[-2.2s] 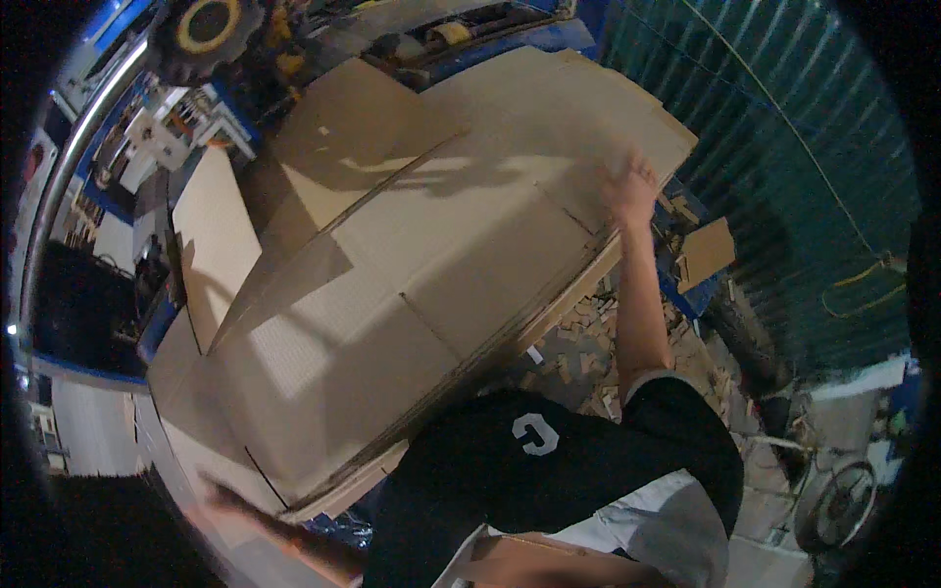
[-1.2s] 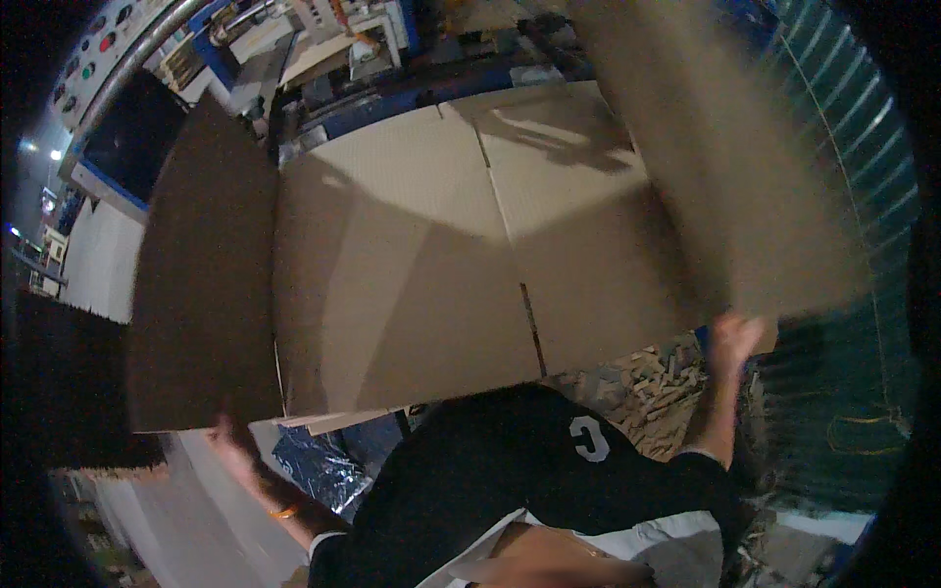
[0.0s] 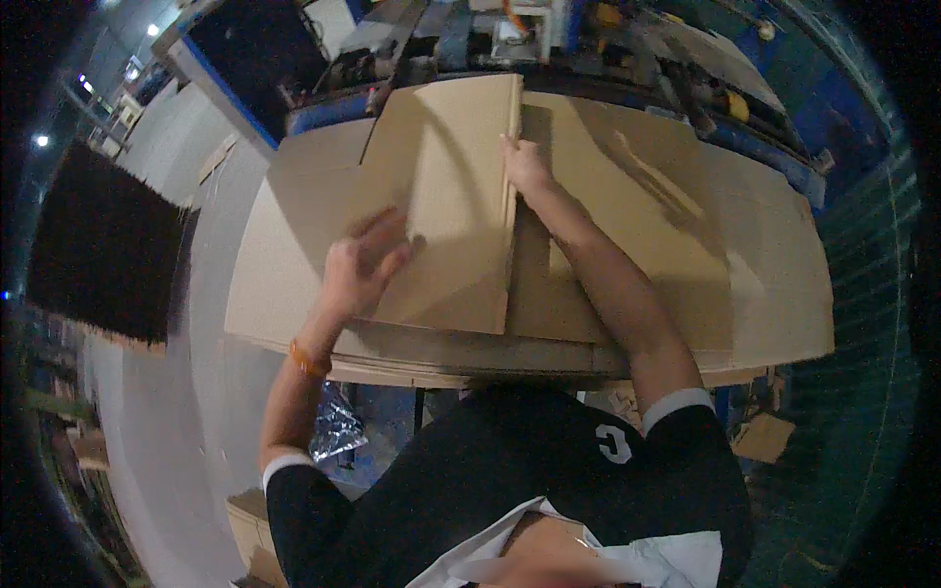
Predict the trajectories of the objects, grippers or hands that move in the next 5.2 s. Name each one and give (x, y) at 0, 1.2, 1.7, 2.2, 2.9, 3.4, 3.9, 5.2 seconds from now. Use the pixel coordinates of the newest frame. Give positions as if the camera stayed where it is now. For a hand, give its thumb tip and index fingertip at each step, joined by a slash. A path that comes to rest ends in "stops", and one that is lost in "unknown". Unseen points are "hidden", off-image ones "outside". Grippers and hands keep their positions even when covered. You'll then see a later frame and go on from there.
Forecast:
slotted cardboard box blank: (522, 220) (522, 240) (551, 244) (574, 231) (581, 222) (596, 233) (594, 232) (573, 246)
left hand: (406, 260)/(400, 221) (372, 167)/(352, 180) (455, 255)/(454, 222) (437, 327)/(435, 291) (498, 184)/(502, 194) (546, 195)/(530, 200) (515, 183)/(505, 200) (456, 382)/(478, 361)
right hand: (501, 136)/(511, 154) (498, 170)/(512, 139) (514, 174)/(537, 141) (678, 234)/(697, 227) (701, 201)/(699, 216) (698, 197)/(694, 211) (700, 192)/(697, 207) (726, 275)/(739, 254)

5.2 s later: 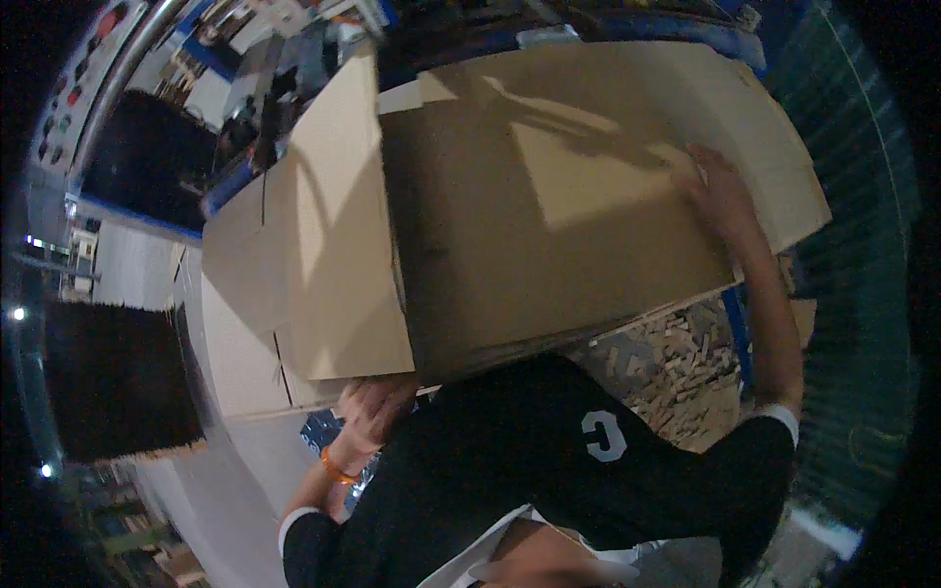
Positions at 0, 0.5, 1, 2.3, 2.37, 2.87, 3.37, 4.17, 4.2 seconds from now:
slotted cardboard box blank: (478, 220) (461, 194) (441, 178) (415, 91) (419, 72) hidden hidden hidden hidden
slotted cardboard box blank: (250, 287) (250, 287) (250, 287) (250, 287) (250, 287) (491, 181) (429, 217) (422, 215) (418, 212)
left hand: (417, 396)/(416, 376) (405, 357)/(387, 299) (357, 319)/(340, 270) (312, 187)/(315, 158) (307, 175)/(300, 149) (236, 375)/(231, 377) (211, 393)/(207, 390) (363, 357)/(371, 317) (362, 354)/(370, 314)
right hand: (677, 177)/(685, 149) (657, 265)/(655, 198) (637, 294)/(615, 226) (573, 117)/(562, 93) (564, 105)/(556, 80) (750, 212)/(771, 213) (812, 199)/(811, 181) (581, 306)/(559, 288) (579, 300)/(557, 282)

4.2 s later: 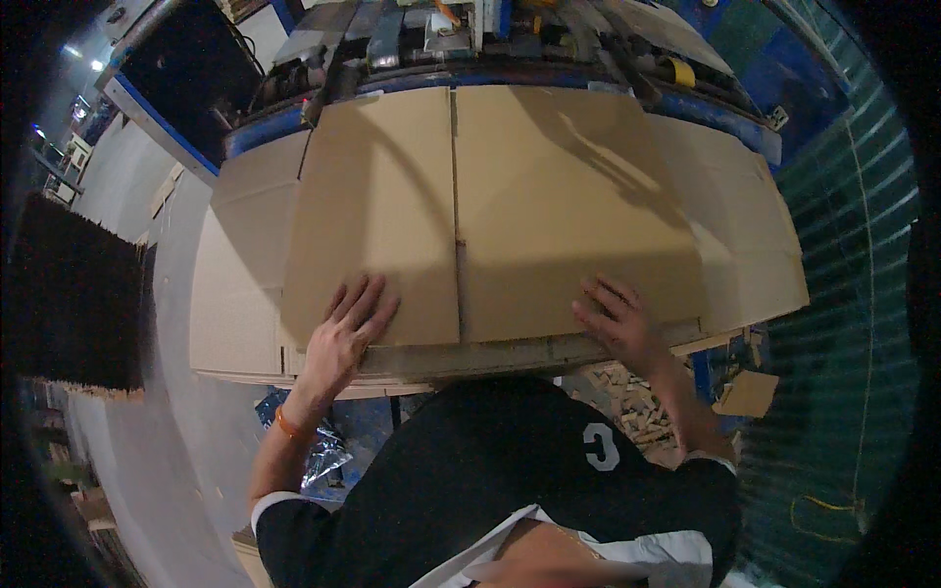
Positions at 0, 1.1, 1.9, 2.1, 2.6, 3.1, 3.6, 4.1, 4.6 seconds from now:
slotted cardboard box blank: (485, 210) (496, 204) (484, 204) (486, 204) (489, 201) (492, 204) (485, 203) (488, 145) (514, 39)
left hand: (373, 336)/(395, 297) (310, 182)/(306, 185) (307, 172)/(311, 195) (307, 173)/(312, 197) (307, 176)/(310, 193) (313, 175)/(308, 189) (392, 333)/(376, 256) (390, 250)/(374, 192) (213, 283)/(184, 281)
right hand: (592, 328)/(580, 308) (681, 166)/(677, 173) (689, 175)/(688, 178) (688, 174)/(686, 177) (686, 174)/(683, 179) (684, 169)/(682, 172) (657, 295)/(662, 242) (633, 249)/(640, 195) (727, 262)/(761, 266)

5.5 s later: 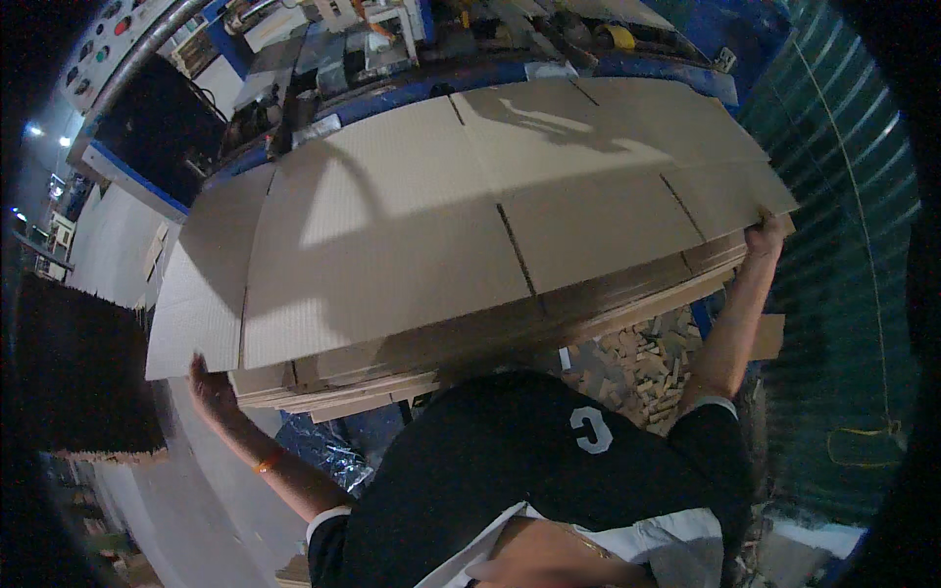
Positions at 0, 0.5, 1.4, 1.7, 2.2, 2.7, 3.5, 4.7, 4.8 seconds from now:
slotted cardboard box blank: (463, 198) (443, 235) (460, 208) (452, 204) (451, 205) (446, 187) (444, 51) hidden hidden
slotted cardboard box blank: hidden (482, 343) (482, 343) (482, 343) (482, 343) (482, 343) (482, 343) (466, 223) (463, 214)
left hand: (190, 360)/(188, 347) (276, 377)/(262, 354) (268, 251)/(269, 248) (266, 221)/(267, 228) (275, 219)/(274, 220) (381, 340)/(351, 277) (228, 257)/(188, 255) (331, 362)/(336, 335) (345, 352)/(358, 323)
right hand: (769, 201)/(763, 197) (619, 335)/(606, 329) (650, 139)/(648, 142) (629, 132)/(632, 132) (630, 132)/(636, 131) (627, 293)/(627, 226) (670, 182)/(692, 161) (612, 327)/(595, 309) (609, 320)/(590, 301)

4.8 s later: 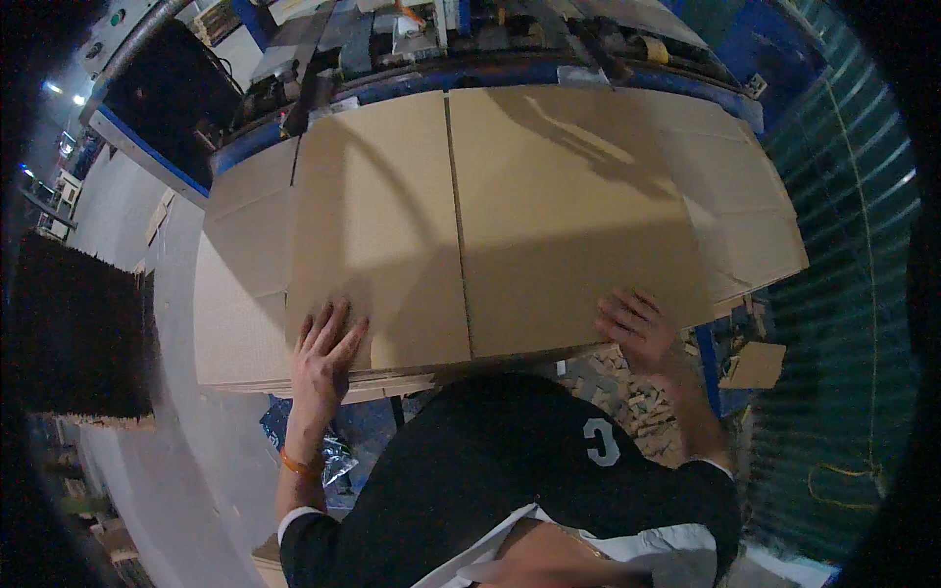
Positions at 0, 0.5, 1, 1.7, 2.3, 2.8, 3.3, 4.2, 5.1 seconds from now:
slotted cardboard box blank: (482, 220) (463, 146) (463, 49) hidden hidden hidden hidden hidden hidden
slotted cardboard box blank: (728, 198) (728, 198) (728, 198) (506, 213) (479, 219) (468, 132) (479, 33) hidden hidden
slotted cardboard box blank: hidden hidden hidden hidden (729, 203) (729, 203) (729, 203) (486, 206) (472, 215)
left hand: (346, 348)/(363, 320) (319, 260)/(330, 217) (277, 219)/(248, 186) (199, 378)/(192, 361) (351, 345)/(369, 313) (337, 232)/(345, 190) (237, 256)/(208, 252) (142, 341)/(140, 331) (372, 337)/(395, 299)
right hand: (615, 341)/(599, 321) (586, 234)/(574, 193) (638, 180)/(652, 149) (786, 248)/(794, 240) (600, 341)/(587, 325) (575, 218)/(565, 175) (714, 205)/(736, 202) (792, 238)/(797, 236) (584, 333)/(572, 301)

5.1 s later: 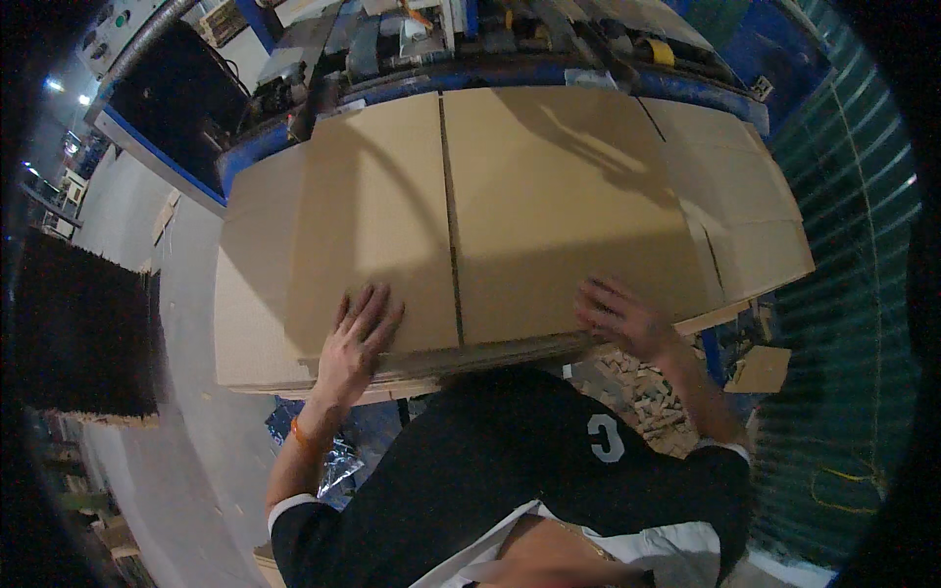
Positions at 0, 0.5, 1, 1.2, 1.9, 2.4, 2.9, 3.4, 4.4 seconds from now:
slotted cardboard box blank: (478, 218) (470, 98) (497, 18) hidden hidden hidden hidden hidden hidden
slotted cardboard box blank: (735, 206) (735, 206) (536, 202) (577, 198) (528, 221) (487, 261) (480, 245) (482, 150) hidden
slotted cardboard box blank: hidden hidden hidden hidden hidden hidden (728, 218) (728, 218) (499, 214)
left hand: (376, 338)/(400, 300) (360, 159)/(372, 124) (258, 281)/(234, 271) (240, 344)/(221, 338) (148, 379)/(154, 372) (186, 354)/(178, 338) (376, 361)/(401, 325) (352, 246)/(366, 206) (190, 349)/(176, 361)
right hand: (589, 336)/(577, 304) (544, 169)/(542, 132) (791, 256)/(797, 270) (801, 267)/(792, 264) (770, 285)/(772, 298) (801, 270)/(810, 252) (609, 351)/(593, 341) (578, 246)/(569, 191) (759, 255)/(770, 256)

